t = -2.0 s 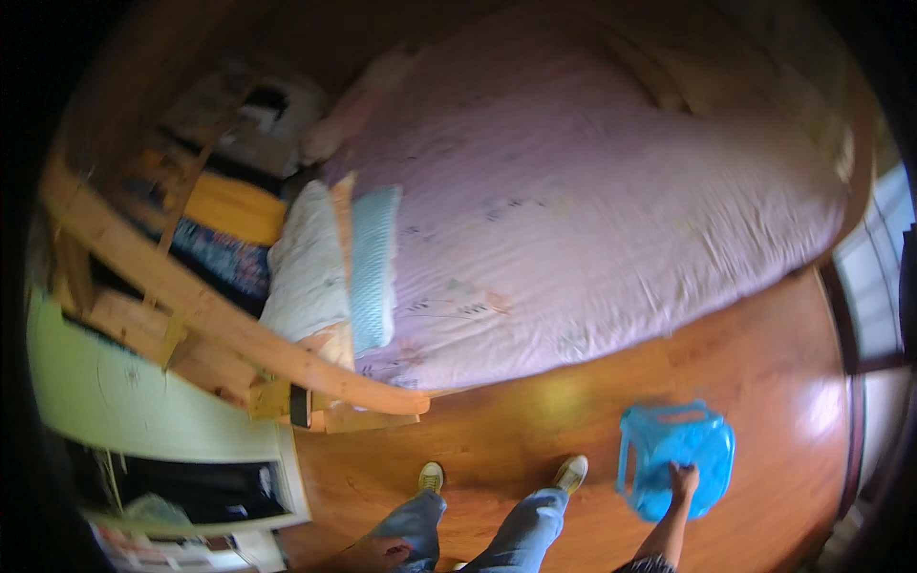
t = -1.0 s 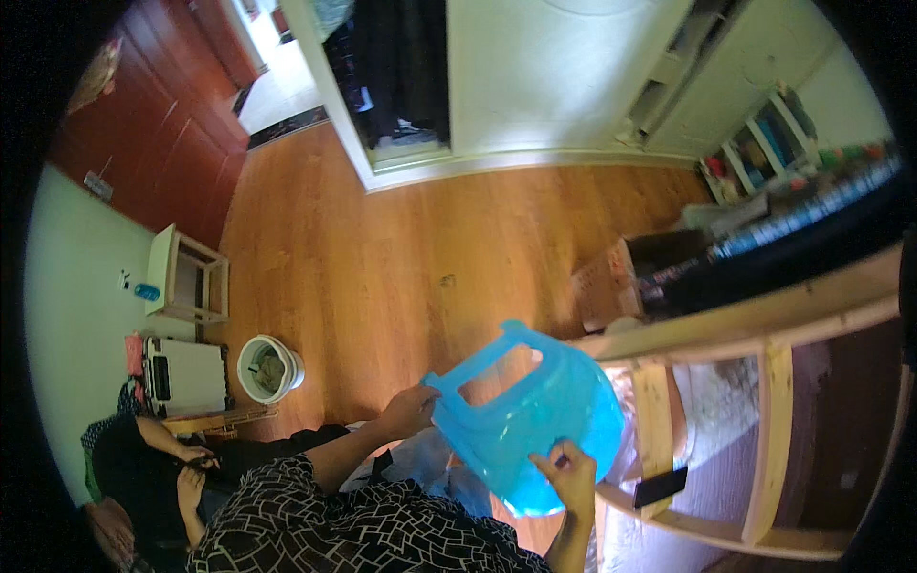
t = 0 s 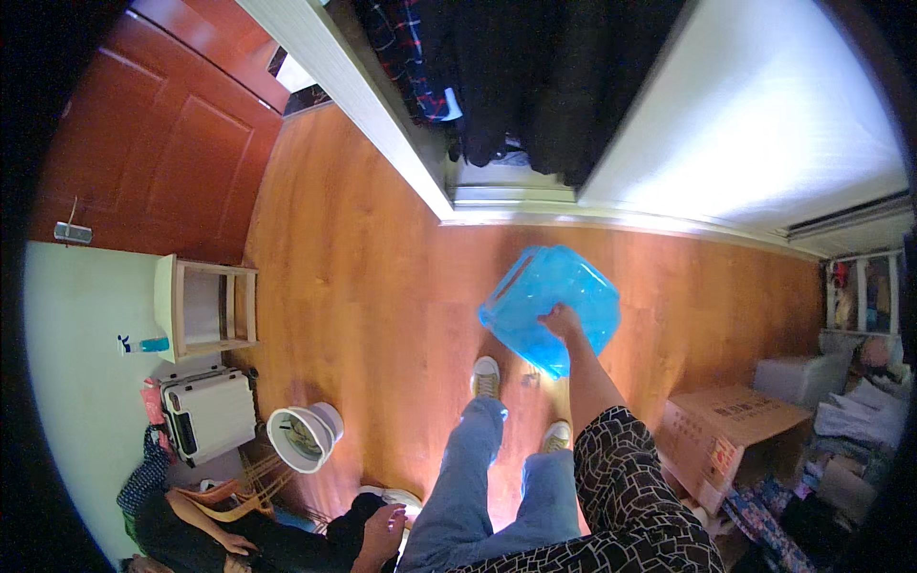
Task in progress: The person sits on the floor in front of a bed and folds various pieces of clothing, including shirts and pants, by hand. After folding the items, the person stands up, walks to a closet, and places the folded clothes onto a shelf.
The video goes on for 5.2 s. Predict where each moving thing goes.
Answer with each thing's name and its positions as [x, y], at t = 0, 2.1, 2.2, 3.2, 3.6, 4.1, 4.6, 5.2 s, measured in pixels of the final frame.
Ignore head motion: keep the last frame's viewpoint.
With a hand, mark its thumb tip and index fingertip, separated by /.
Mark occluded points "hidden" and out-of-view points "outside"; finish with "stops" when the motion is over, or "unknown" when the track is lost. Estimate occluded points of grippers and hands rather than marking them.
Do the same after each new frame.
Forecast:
blue plastic stool: [553, 309] [473, 46] [473, 46] [473, 46] [473, 46] hidden hidden hidden
white sliding closet door: [745, 129] [820, 145] [810, 152] [836, 150] hidden hidden hidden hidden

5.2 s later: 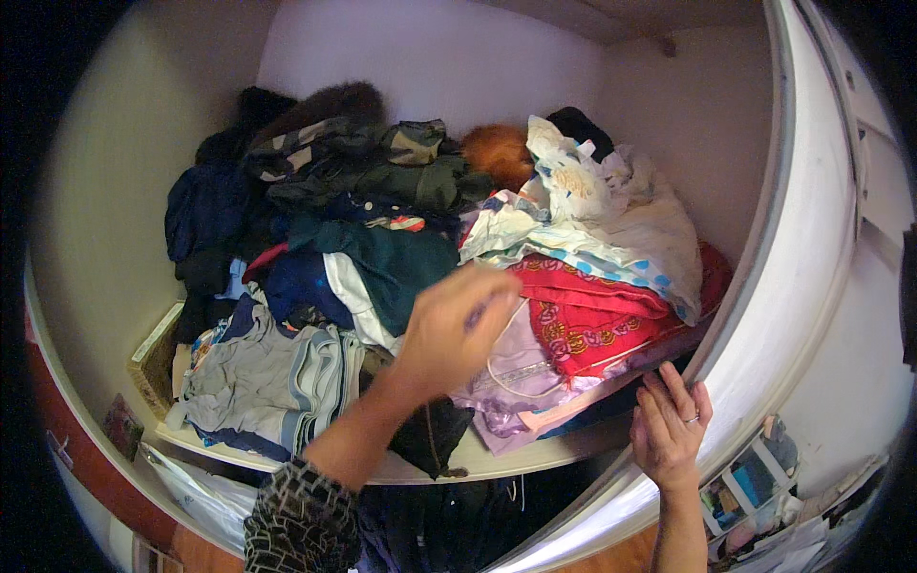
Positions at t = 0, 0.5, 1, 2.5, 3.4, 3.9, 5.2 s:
white sliding closet door: [781, 294] [796, 279] [792, 252] stops
white cloth with blue dots and patterns: [587, 222] [605, 218] [576, 217] [571, 249] [582, 246] [573, 250] [573, 254]
orange fur piece with black hat: [509, 152] [509, 152] [509, 152] [509, 152] [509, 152] [508, 149] [441, 131]
left hand: [510, 303]/[513, 290] [568, 182]/[558, 172] [599, 249]/[618, 226] [540, 182]/[556, 138] [592, 166]/[602, 131] [567, 154]/[581, 143] [394, 129]/[407, 117]
right hand: [645, 408]/[647, 393] [635, 411]/[638, 401] [591, 264]/[614, 226] [602, 210]/[608, 211] [595, 201]/[600, 198] [582, 203]/[585, 202] [633, 196]/[620, 198]

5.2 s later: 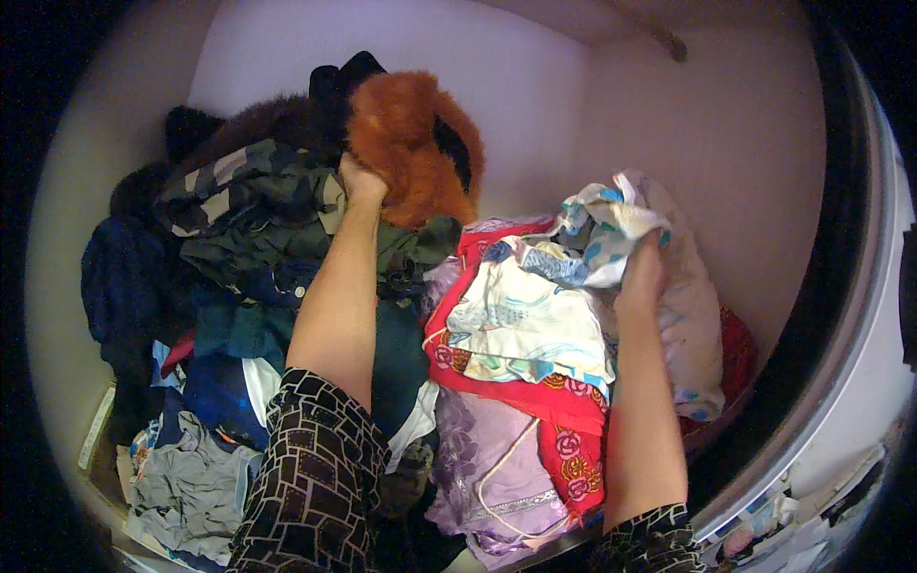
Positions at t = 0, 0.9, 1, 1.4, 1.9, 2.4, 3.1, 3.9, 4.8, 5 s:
white sliding closet door: [867, 337] [867, 337] [867, 337] [867, 337] [867, 337] [867, 337] [867, 337] [848, 369] [807, 420] [801, 411]
white cloth with blue dots and patterns: [573, 294] [584, 292] [582, 293] [581, 294] [576, 284] [584, 286] [668, 323] [668, 323] [575, 277] [564, 274]
orange fur piece with black hat: [401, 140] [429, 125] [426, 126] [432, 126] [435, 124] [447, 125] [511, 121] [533, 181] stops
left hand: [342, 141]/[358, 124] [364, 137]/[388, 119] [361, 136]/[387, 117] [370, 128]/[398, 113] [375, 129]/[404, 116] [385, 129]/[416, 115] [481, 130]/[481, 113] [616, 201]/[613, 173] [693, 306]/[693, 279] [685, 309]/[683, 294]
right hand: [651, 221]/[632, 221] [597, 220]/[603, 213] [587, 214]/[592, 205] [578, 205]/[585, 196] [597, 173]/[605, 173] [617, 201]/[627, 189] [671, 567]/[755, 535] [699, 511]/[760, 479] [699, 507]/[759, 469] [697, 504]/[753, 467]

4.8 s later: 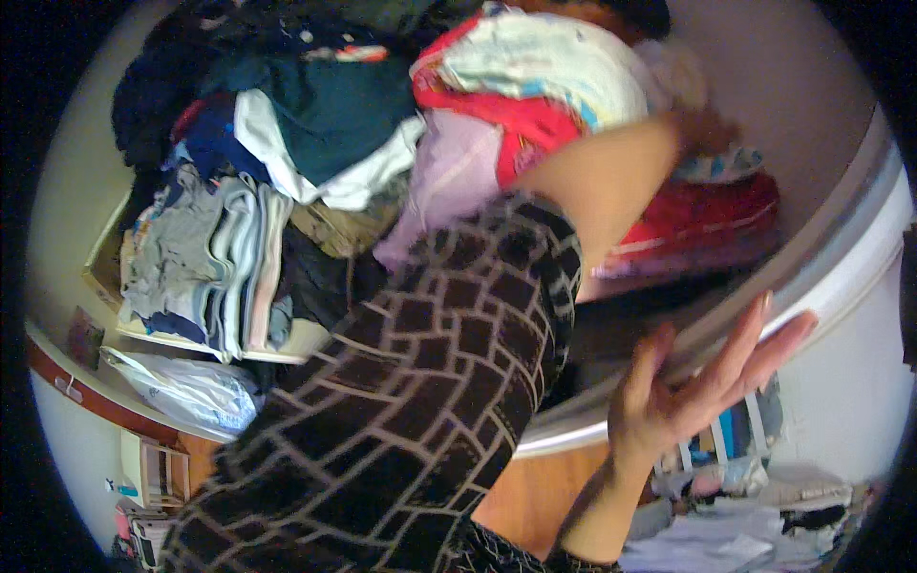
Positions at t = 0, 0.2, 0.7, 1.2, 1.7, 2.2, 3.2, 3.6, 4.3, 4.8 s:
white sliding closet door: [824, 294] [818, 277] [810, 334] [842, 297] stops
red cloth with rose pattern: [530, 129] [530, 129] [530, 129] [579, 156] [588, 169] [570, 166] stops
lilac satin cloth: [451, 186] [451, 186] [451, 186] [434, 209] [425, 193] [447, 212] stops
left hand: [717, 157]/[722, 134] [708, 159]/[710, 146] [578, 312]/[628, 206] [496, 229]/[564, 182] [509, 261]/[553, 194] [365, 96]/[382, 17] [353, 5]/outside outside outside outside
right hand: [676, 327]/[759, 290] [674, 321]/[752, 283] [532, 387]/[630, 348] [568, 210]/[612, 174] [525, 320]/[587, 281] [509, 351]/[571, 299] [469, 334]/[516, 297] [477, 328]/[524, 291] [478, 335]/[522, 303] [484, 323]/[526, 291]

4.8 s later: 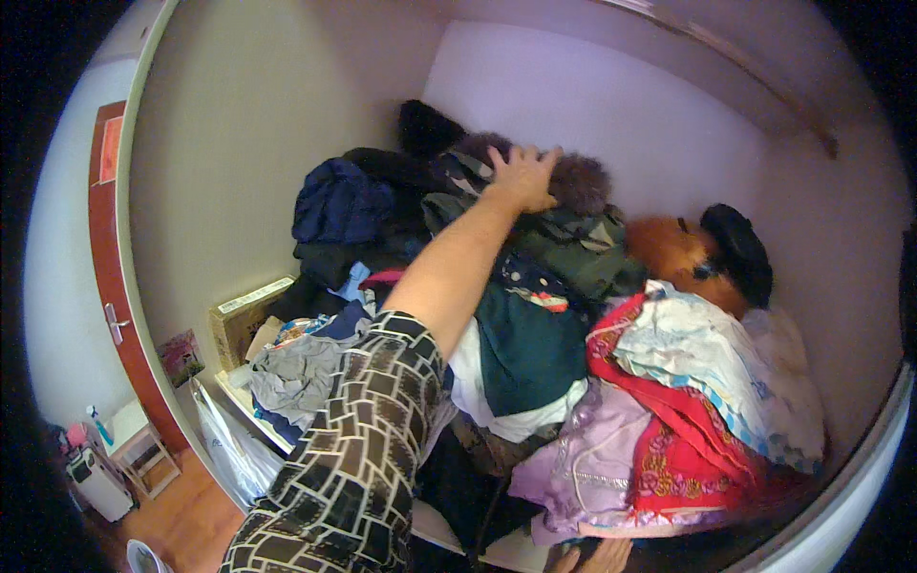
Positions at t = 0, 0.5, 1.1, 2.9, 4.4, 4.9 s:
camouflage jacket with fur hood: [530, 222] [514, 212] stops
stack of folded gray underwear: [304, 375] [304, 375] [304, 375] [332, 394] [327, 394] [321, 397]
left hand: [548, 204]/[553, 149] [584, 363]/[577, 347] [224, 464]/[229, 452] [243, 365]/[215, 321] [247, 404]/[248, 379] [190, 425]/[166, 393]
right hand: [572, 550]/[615, 531] [588, 546]/[629, 524] [583, 550]/[624, 528] [332, 488]/[336, 439] [334, 482]/[344, 437] [336, 482]/[345, 438]

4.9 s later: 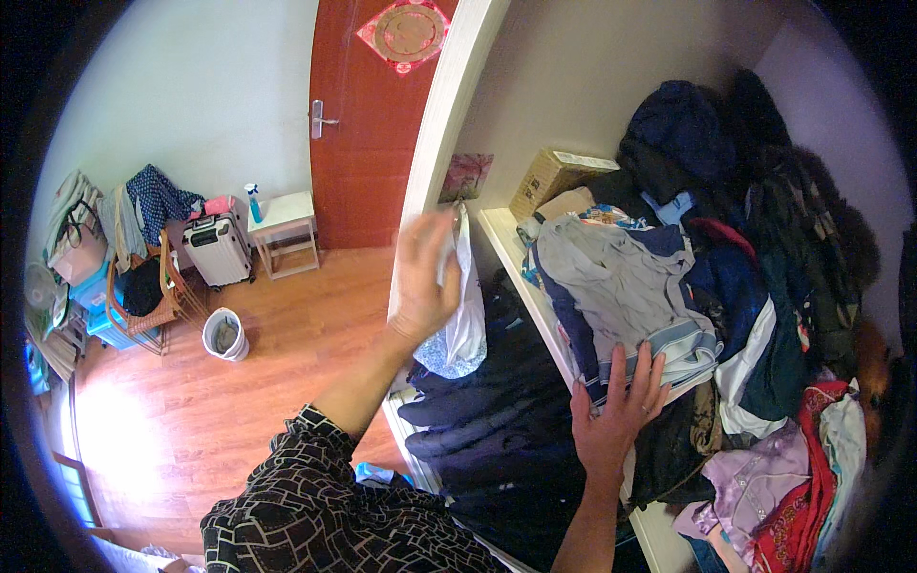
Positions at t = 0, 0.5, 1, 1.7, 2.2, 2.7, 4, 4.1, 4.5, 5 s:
stack of folded gray underwear: [619, 298] [618, 297] [633, 298] [644, 297] [645, 297] [640, 295] [629, 305] [634, 294] [615, 301] [610, 295]
left hand: [448, 254]/[446, 213] [441, 203]/[414, 158] [447, 205]/[417, 163] [449, 207]/[419, 162] [451, 206]/[418, 163] [452, 206]/[418, 161] [444, 210]/[415, 165] stops
right hand: [583, 382]/[621, 349] [587, 385]/[622, 351] [567, 299]/[584, 254] [624, 280]/[645, 254] [617, 284]/[640, 257] [599, 288]/[623, 254] [558, 299]/[595, 254] [553, 290]/[600, 244] [627, 250]/[667, 222] [609, 248]/[636, 212]

